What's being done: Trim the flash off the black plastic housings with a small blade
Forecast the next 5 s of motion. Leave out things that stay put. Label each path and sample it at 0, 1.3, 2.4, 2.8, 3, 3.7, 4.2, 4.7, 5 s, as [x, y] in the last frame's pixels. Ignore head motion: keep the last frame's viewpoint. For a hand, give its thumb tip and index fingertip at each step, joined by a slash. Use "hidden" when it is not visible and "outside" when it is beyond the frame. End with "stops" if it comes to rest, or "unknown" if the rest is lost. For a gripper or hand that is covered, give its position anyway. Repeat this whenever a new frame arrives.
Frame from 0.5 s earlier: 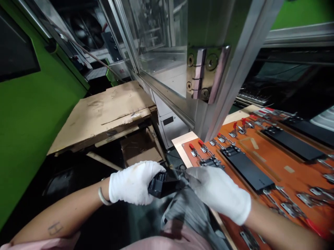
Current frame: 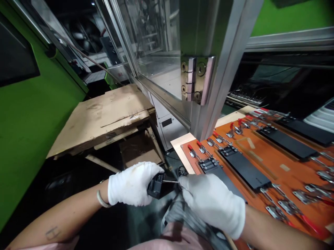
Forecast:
black plastic housing: [161, 186] [160, 193] [159, 196] [163, 189] [163, 185] [161, 188] [178, 209] [182, 203] [175, 188]
small metal trimming blade: [173, 182] [175, 183] [171, 183] [173, 179] [174, 177] [172, 178] [178, 169] [192, 177] [193, 179]
left hand: [150, 194]/[161, 183] [155, 202]/[167, 182] [154, 200]/[160, 189] [157, 191]/[162, 183] [157, 188]/[165, 177] [156, 191]/[162, 182] [154, 220]/[171, 215] [145, 169]/[152, 154] [165, 165]/[160, 148]
right hand: [186, 184]/[187, 191] [185, 186]/[186, 194] [179, 190]/[191, 196] unknown

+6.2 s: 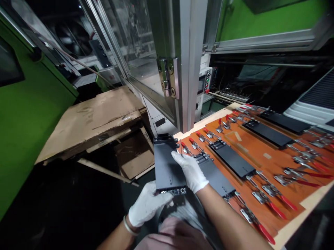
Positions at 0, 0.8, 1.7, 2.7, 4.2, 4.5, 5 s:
black plastic housing: [169, 167] [141, 156] [137, 154] [138, 152] [140, 155] [143, 155] [149, 155]
small metal trimming blade: [178, 149] [163, 173] [158, 173] [160, 170] [166, 166] [162, 172] [183, 165]
left hand: [174, 195]/[172, 200] [156, 183]/[157, 179] [153, 179]/[151, 177] [156, 175]/[154, 172] [156, 177]/[154, 171] [156, 176]/[155, 170] [165, 181]/[164, 172]
right hand: [172, 150]/[170, 155] [171, 179]/[166, 179] [174, 179]/[170, 181] [173, 177]/[168, 182] [173, 174]/[170, 180] [173, 180]/[168, 183] [174, 168]/[175, 162]

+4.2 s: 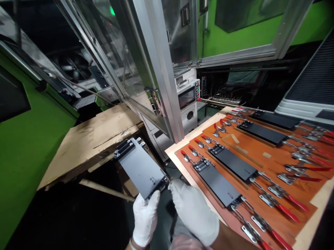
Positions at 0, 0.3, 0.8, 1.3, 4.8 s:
black plastic housing: [141, 169] [144, 169] [149, 168] [155, 172] hidden
small metal trimming blade: [167, 178] [163, 184] [183, 174] [180, 171] [173, 183]
left hand: [157, 190]/[156, 184] [157, 189]/[157, 183] [167, 193]/[165, 184] [153, 176]/[155, 172] unknown
right hand: [174, 185]/[172, 193] [174, 191]/[170, 195] [174, 179]/[175, 173] [169, 177]/[170, 173] [186, 193]/[176, 189]

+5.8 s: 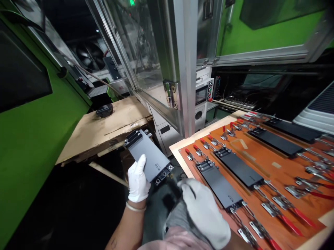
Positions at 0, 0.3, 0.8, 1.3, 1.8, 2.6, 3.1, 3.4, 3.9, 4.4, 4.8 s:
black plastic housing: hidden [158, 163] [165, 163] [161, 165] [159, 165] [160, 164] [162, 163] [165, 163] [173, 162] [174, 164] [176, 163]
small metal trimming blade: [176, 181] [181, 166] [185, 168] [174, 181] [172, 187] [174, 187] [176, 183] [179, 183] [181, 174] [178, 182] [180, 182]
right hand: [180, 182]/[175, 185] [174, 171]/[178, 180] [178, 168]/[182, 180] [191, 185]/[179, 186] [188, 187]/[179, 191] [194, 187]/[183, 190] [196, 187]/[182, 187] [197, 186]/[184, 187] [201, 183]/[185, 181] [196, 187]/[182, 185] [195, 188]/[182, 188]

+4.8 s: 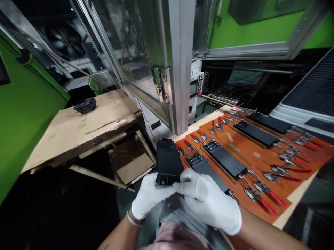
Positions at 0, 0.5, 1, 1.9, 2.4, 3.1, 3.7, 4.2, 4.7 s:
black plastic housing: [169, 163] [191, 179] [208, 191] [206, 202] [204, 177] [201, 167] [203, 165] [207, 169] [211, 170]
small metal trimming blade: [173, 183] [212, 174] [232, 183] [217, 177] [209, 169] [201, 170] [200, 169] [219, 162] [222, 160]
left hand: [177, 190]/[173, 186] [200, 214]/[201, 214] [209, 171]/[210, 164] [216, 183]/[219, 181] [202, 167]/[204, 165] [200, 158]/[196, 158] [201, 157]/[199, 155] [201, 163]/[200, 162] [208, 166]/[207, 162]
right hand: [189, 188]/[176, 190] [203, 181]/[196, 171] [231, 194]/[225, 185] [229, 185]/[221, 186] [215, 181]/[207, 182] [205, 181]/[198, 189] [202, 180]/[197, 189] [209, 166]/[213, 172] [226, 172]/[221, 178]

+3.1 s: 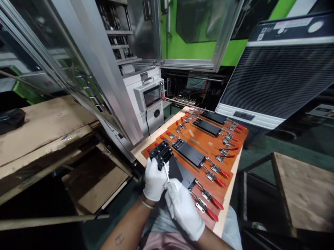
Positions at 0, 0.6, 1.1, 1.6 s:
black plastic housing: [168, 169] [169, 166] [172, 169] [176, 169]
small metal trimming blade: [166, 172] [165, 172] [180, 161] [181, 159]
left hand: [165, 160]/[163, 161] [166, 159]/[165, 158] [167, 165]/[166, 164] [173, 166]/[172, 163]
right hand: [170, 182]/[165, 193] [167, 183]/[165, 193] [171, 167]/[177, 171] [185, 168]/[183, 174]

